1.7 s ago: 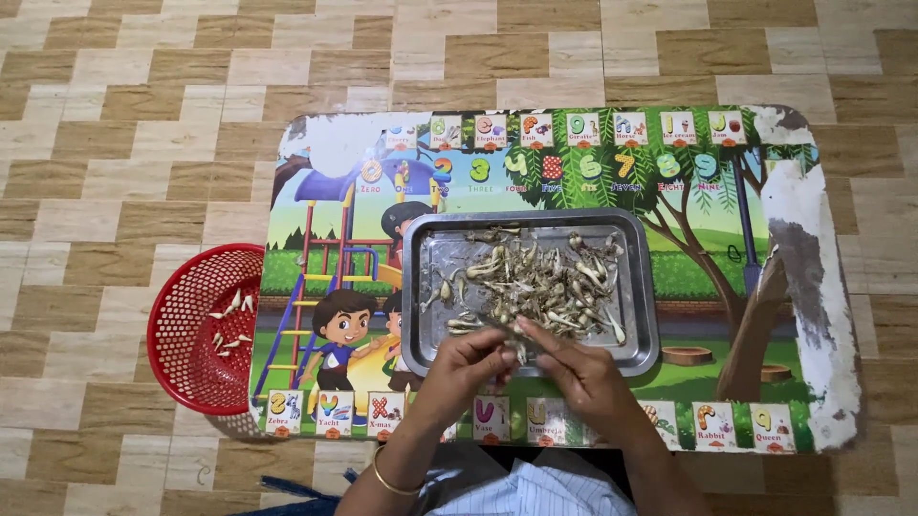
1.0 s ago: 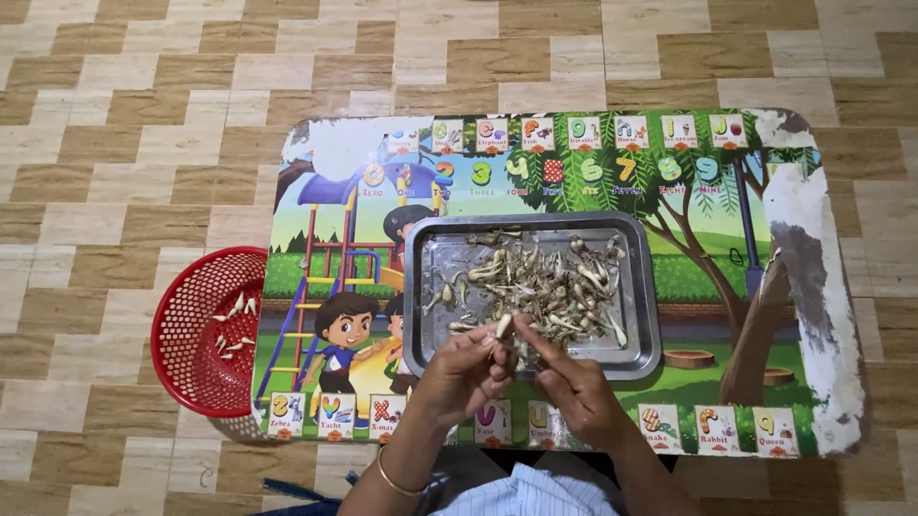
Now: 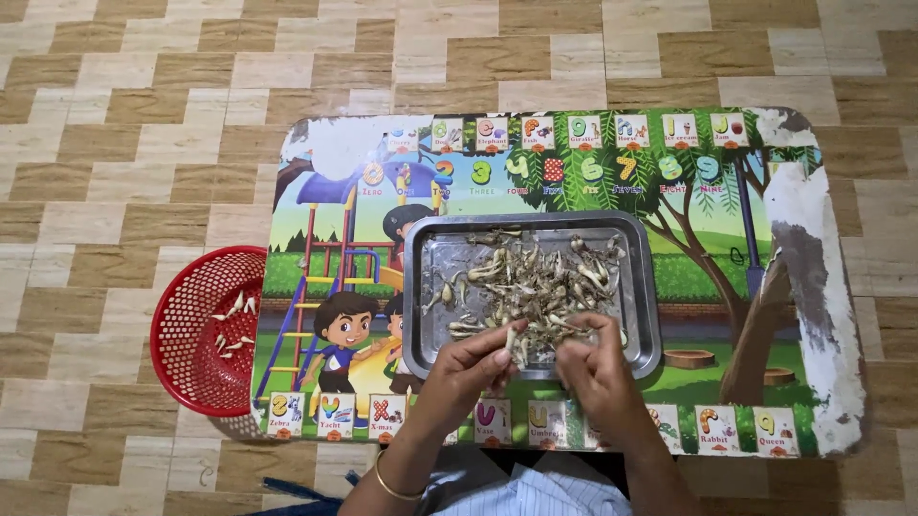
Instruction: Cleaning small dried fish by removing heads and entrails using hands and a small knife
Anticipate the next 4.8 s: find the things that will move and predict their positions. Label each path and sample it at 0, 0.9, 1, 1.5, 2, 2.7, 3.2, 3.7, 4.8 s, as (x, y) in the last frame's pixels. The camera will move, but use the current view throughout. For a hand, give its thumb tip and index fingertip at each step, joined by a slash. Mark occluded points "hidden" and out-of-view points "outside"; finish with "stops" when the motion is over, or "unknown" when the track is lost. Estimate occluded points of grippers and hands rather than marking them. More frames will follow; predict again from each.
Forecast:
small knife with yellow handle: (568, 334) (516, 329) (540, 325) (520, 339) (518, 330) (541, 337) (570, 327) (556, 334) (531, 346)
left hand: (508, 357)/(521, 324) (518, 361)/(524, 345) (520, 358)/(527, 333) (513, 355)/(516, 337) (515, 356)/(518, 337) (512, 355)/(499, 307) (511, 353)/(494, 301) (516, 356)/(499, 303) (514, 354)/(524, 341)
right hand: (561, 349)/(570, 318) (541, 357)/(533, 321) (549, 345)/(541, 312) (541, 369)/(531, 323) (538, 366)/(528, 326) (562, 360)/(543, 321) (578, 337)/(565, 299) (569, 337)/(557, 339) (545, 372)/(529, 324)

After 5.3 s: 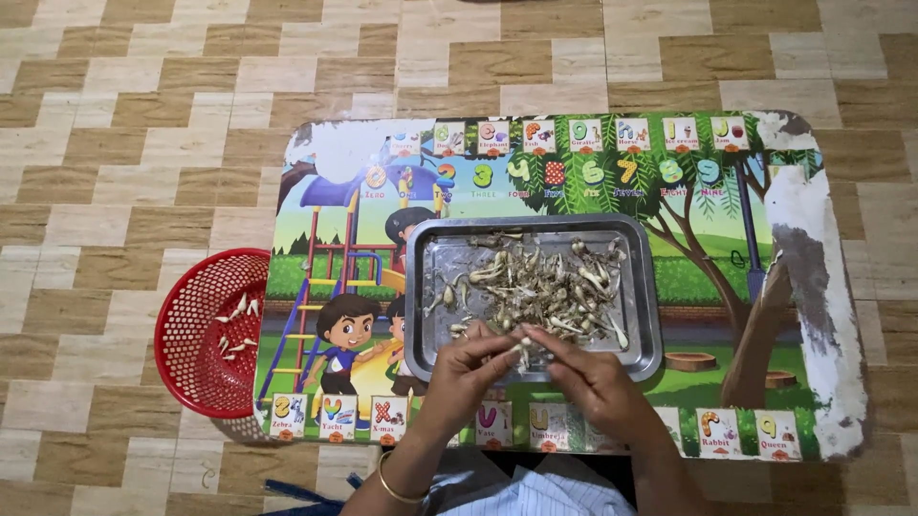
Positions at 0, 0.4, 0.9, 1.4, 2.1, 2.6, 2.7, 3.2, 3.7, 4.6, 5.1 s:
small knife with yellow handle: (534, 354) (527, 357) (511, 332) (501, 331) (501, 339) (549, 339) (507, 348) (556, 325) (520, 345) (517, 375) (529, 377)
small pale teardrop-shaped piece (fish or garlic clove): (524, 344) (523, 338) (508, 330) (510, 325) (503, 324) (499, 330) (504, 335) (505, 332) (512, 343) (503, 335) (503, 337)
left hand: (516, 356)/(524, 347) (510, 357)/(521, 338) (506, 350)/(508, 340) (503, 348)/(502, 339) (499, 349)/(497, 338) (494, 346)/(496, 328) (496, 351)/(496, 341) (495, 345)/(503, 332) (509, 357)/(516, 342) (499, 357)/(487, 359) (499, 363)/(487, 361)
right hand: (548, 373)/(530, 330) (543, 370)/(540, 315) (540, 369)/(530, 330) (529, 376)/(518, 332) (523, 372)/(520, 326) (551, 350)/(541, 321) (525, 369)/(522, 316) (569, 332)/(552, 303) (536, 365)/(517, 327) (533, 366)/(524, 312) (543, 365)/(542, 305)

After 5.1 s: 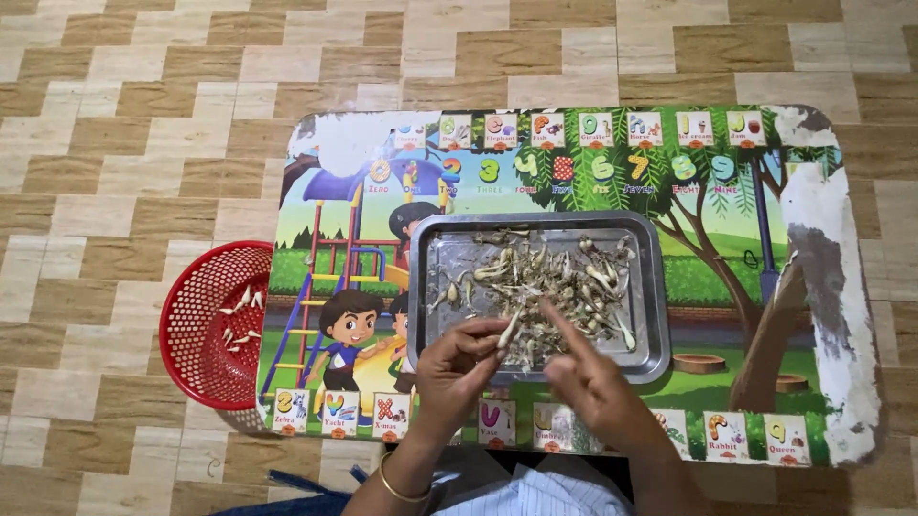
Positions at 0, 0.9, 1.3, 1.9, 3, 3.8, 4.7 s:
small knife with yellow handle: (534, 373) (546, 366) (512, 361) (518, 366) (516, 344) (530, 358) (548, 349)
left hand: (503, 358)/(491, 356) (505, 360)/(493, 358) (509, 367)/(496, 360) (492, 361)/(484, 354) (500, 355)/(507, 335) (499, 354)/(515, 330) (484, 355)/(517, 332)
right hand: (548, 361)/(548, 299) (558, 353)/(561, 287) (536, 379)/(539, 303) (534, 361)/(526, 299) (544, 364)/(554, 291) (539, 368)/(546, 295) (552, 361)/(537, 312)

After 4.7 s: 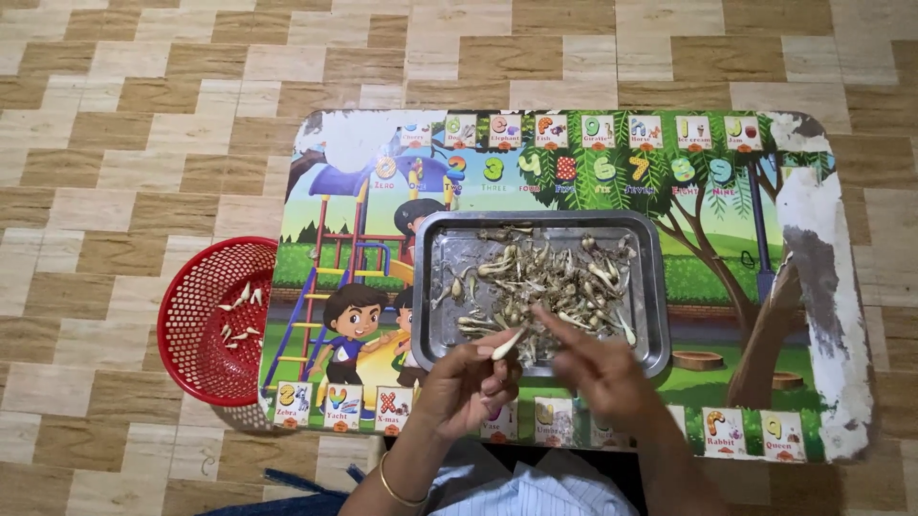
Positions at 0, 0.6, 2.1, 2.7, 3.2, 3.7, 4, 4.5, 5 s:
small knife with yellow handle: (551, 348) (513, 367) (570, 328) (553, 356) (514, 362) (514, 365) (522, 364) (542, 351) (541, 350)
right hand: (555, 360)/(540, 312) (536, 386)/(534, 306) (582, 341)/(556, 308) (562, 347)/(552, 294) (537, 379)/(544, 299) (536, 381)/(543, 305) (542, 378)/(550, 302) (562, 368)/(531, 332) (558, 378)/(535, 341)

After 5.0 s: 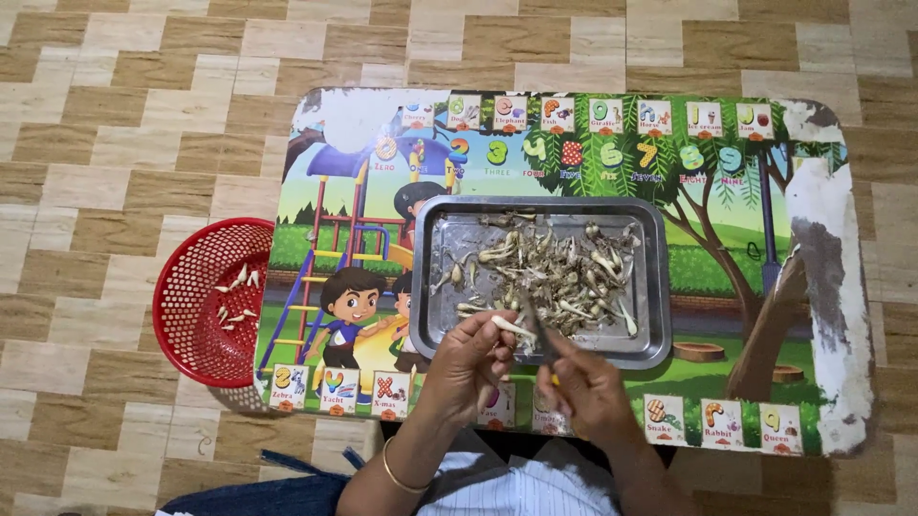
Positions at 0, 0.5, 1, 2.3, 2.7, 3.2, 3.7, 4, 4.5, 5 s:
small knife with yellow handle: (542, 338) (531, 358) (528, 349) (519, 339) (555, 297) (528, 320) (585, 319) (549, 332) (549, 343) (528, 346)
small pale teardrop-shaped piece (fish or garlic clove): (509, 327) (511, 330) (517, 332) (523, 325) (521, 331) (524, 337) (523, 330) (528, 339) (529, 344) (522, 355)
left hand: (491, 326)/(510, 314) (498, 334)/(521, 318) (500, 342)/(526, 329) (514, 348)/(535, 338) (519, 349)/(533, 313) (515, 351)/(532, 346) (518, 347)/(533, 319) (522, 356)/(536, 329) (520, 369)/(538, 333) (522, 359)/(532, 353)
right hand: (559, 367)/(537, 329) (550, 383)/(546, 324) (551, 370)/(542, 312) (540, 366)/(534, 310) (577, 324)/(565, 290) (555, 349)/(537, 313) (570, 355)/(586, 378) (575, 359)/(553, 320) (572, 358)/(545, 324) (565, 375)/(541, 341)

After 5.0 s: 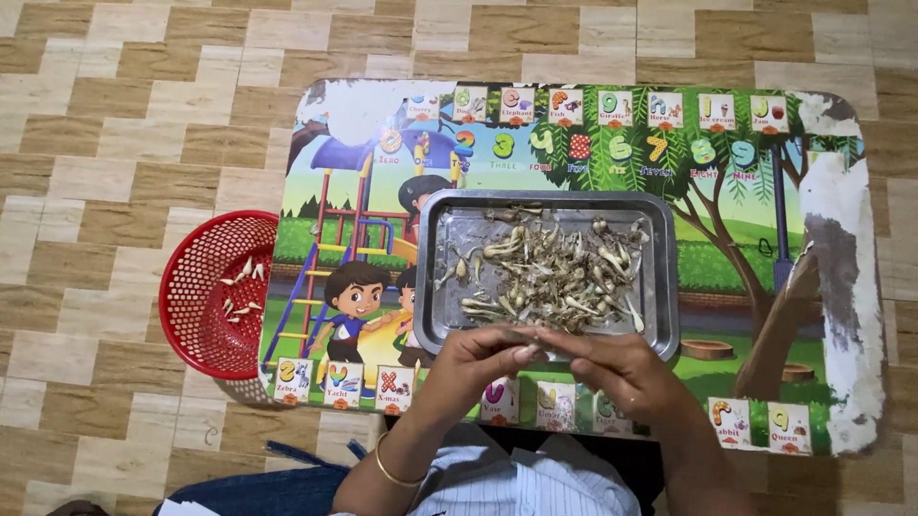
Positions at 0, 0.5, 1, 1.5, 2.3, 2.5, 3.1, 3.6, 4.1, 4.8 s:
small knife with yellow handle: (534, 343) (530, 354) (526, 335) (583, 318) (511, 351) (511, 342) (601, 339) (548, 398) (543, 366) (506, 356)
small pale teardrop-shaped piece (fish or garlic clove): (528, 351) (534, 341) (528, 338) (521, 336) (517, 337) (518, 330) (537, 346) hidden hidden hidden
left hand: (528, 355)/(537, 349) (526, 357)/(537, 333) (527, 353)/(533, 342) (519, 346)/(525, 326) (516, 353)/(520, 328) (521, 347)/(526, 336) (540, 359)/(546, 326) (555, 411)/(583, 370) (553, 389)/(565, 395) (508, 377)/(515, 361)
right hand: (571, 373)/(547, 337) (558, 382)/(545, 333) (553, 361)/(546, 328) (578, 347)/(578, 289) (542, 387)/(526, 338) (541, 380)/(529, 338) (589, 373)/(592, 306) (591, 436)/(567, 388) (585, 409)/(566, 364) (548, 393)/(522, 351)

